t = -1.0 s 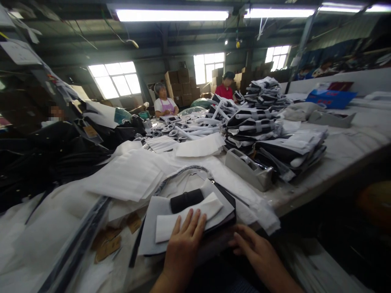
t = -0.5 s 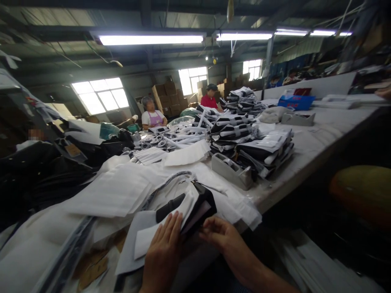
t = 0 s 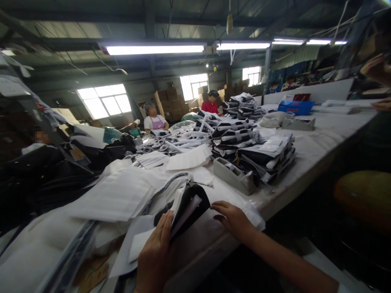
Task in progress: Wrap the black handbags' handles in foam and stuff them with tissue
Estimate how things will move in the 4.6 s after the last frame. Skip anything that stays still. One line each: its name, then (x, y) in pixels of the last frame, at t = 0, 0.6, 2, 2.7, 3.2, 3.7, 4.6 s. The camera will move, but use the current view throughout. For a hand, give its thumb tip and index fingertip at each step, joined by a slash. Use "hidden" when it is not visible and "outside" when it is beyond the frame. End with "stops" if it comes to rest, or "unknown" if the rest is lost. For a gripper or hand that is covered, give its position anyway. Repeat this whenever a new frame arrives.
black handbag with foam padding: (171, 224) (161, 217) (168, 222) (180, 222) (178, 227) stops
white tissue strip: hidden (204, 192) (204, 190) (198, 192) (194, 193) (193, 187) (199, 220)
left hand: (169, 233)/(171, 212) (160, 224)/(155, 205) (169, 234)/(174, 215) (189, 239)/(195, 226) stops
right hand: (215, 218)/(208, 212) (208, 207)/(204, 209) (200, 209)/(191, 199) (228, 183)/(223, 185) (182, 188)/(183, 184) (186, 186)/(187, 185) (210, 224)/(192, 225)

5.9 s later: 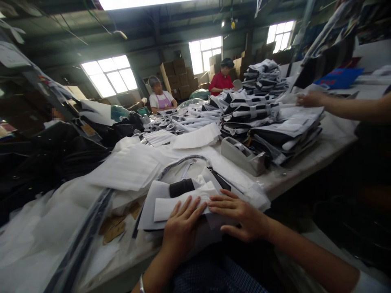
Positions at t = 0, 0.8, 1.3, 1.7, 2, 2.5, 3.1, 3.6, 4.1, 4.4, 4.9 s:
white tissue strip: (209, 195) (207, 194) (207, 186) (207, 186) (207, 189) (207, 192) (207, 191) stops
left hand: (191, 222)/(206, 203) (200, 210)/(204, 199) (196, 209)/(200, 198) (197, 209)/(203, 199) (198, 208)/(204, 199) (199, 208)/(204, 198) (198, 207)/(204, 197) (199, 208)/(204, 197) (199, 213)/(207, 206) stops
right hand: (222, 227)/(208, 209) (211, 207)/(208, 208) (206, 201)/(206, 201) (208, 199)/(205, 200) (222, 209)/(212, 205) (216, 225)/(208, 224) (220, 231)/(211, 230) (216, 212)/(211, 213) (221, 222)/(214, 223) (227, 232)/(216, 233) (221, 220)/(212, 219)

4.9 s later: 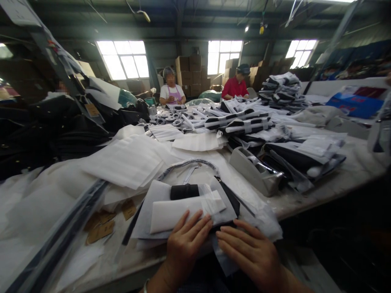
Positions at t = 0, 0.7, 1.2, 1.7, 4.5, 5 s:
left hand: (205, 233)/(213, 224) (211, 228)/(211, 223) (205, 227)/(210, 226) (203, 222)/(207, 223) unknown
right hand: (232, 250)/(220, 245) (211, 211)/(215, 217) (220, 213)/(213, 213) (212, 209)/(216, 214) (289, 181)/(289, 192) (290, 182)/(290, 190)

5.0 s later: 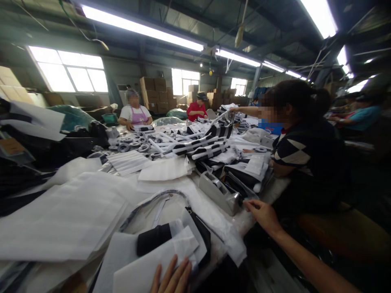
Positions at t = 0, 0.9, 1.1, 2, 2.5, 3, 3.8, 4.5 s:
piece of clear tape: (241, 201) (233, 278) outside (189, 260) (186, 258) (185, 255) (183, 255) (181, 233)
right hand: (244, 201)/(246, 207) (235, 279)/(238, 282) outside (191, 265)/(192, 254) (185, 262)/(187, 248) (186, 254)/(185, 245) (185, 256)/(184, 240) (174, 213)/(178, 208)

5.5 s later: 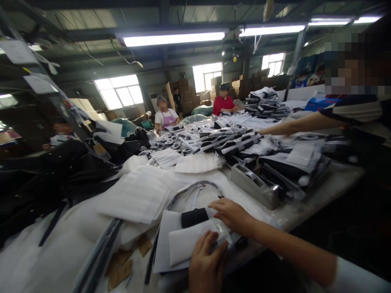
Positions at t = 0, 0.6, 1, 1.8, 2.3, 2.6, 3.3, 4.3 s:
black handbag with foam padding: (197, 234) (197, 234) (197, 229) (198, 228) (192, 221) (189, 217) (182, 208) (185, 206)
white tissue strip: (220, 228) (220, 228) (218, 220) (216, 210) (208, 201) (204, 195) (194, 184) (195, 183)
white tissue strip: hidden hidden hidden hidden hidden hidden (232, 198) (213, 216)
left hand: (221, 251)/(228, 242) (181, 264)/(194, 250) (174, 261)/(192, 247) (179, 262)/(194, 240) unknown
right hand: (213, 216)/(205, 209) (231, 242)/(214, 234) (230, 237)/(214, 231) (205, 289)/(198, 270) (203, 286)/(206, 275) (204, 289)/(205, 281) (236, 212)/(237, 217) (211, 282)/(200, 244)

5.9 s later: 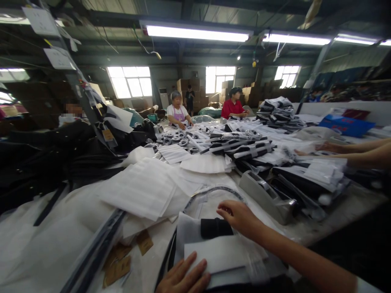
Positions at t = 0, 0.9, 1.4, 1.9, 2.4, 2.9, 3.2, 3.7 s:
black handbag with foam padding: (220, 248) (222, 253) (222, 253) (222, 253) (227, 243) (228, 244) (226, 244) (223, 241)
white tissue strip: (255, 254) (252, 259) (252, 259) (254, 249) (256, 239) (256, 247) (255, 245) (251, 241)
white tissue strip: (211, 212) (203, 208) (197, 189) (201, 227) (208, 244) (208, 252) (209, 249) (209, 254)
right hand: (218, 213)/(219, 217) (203, 204)/(206, 199) (194, 196)/(197, 183) (203, 229)/(198, 227) (219, 269)/(210, 269) (223, 289)/(213, 289) outside outside

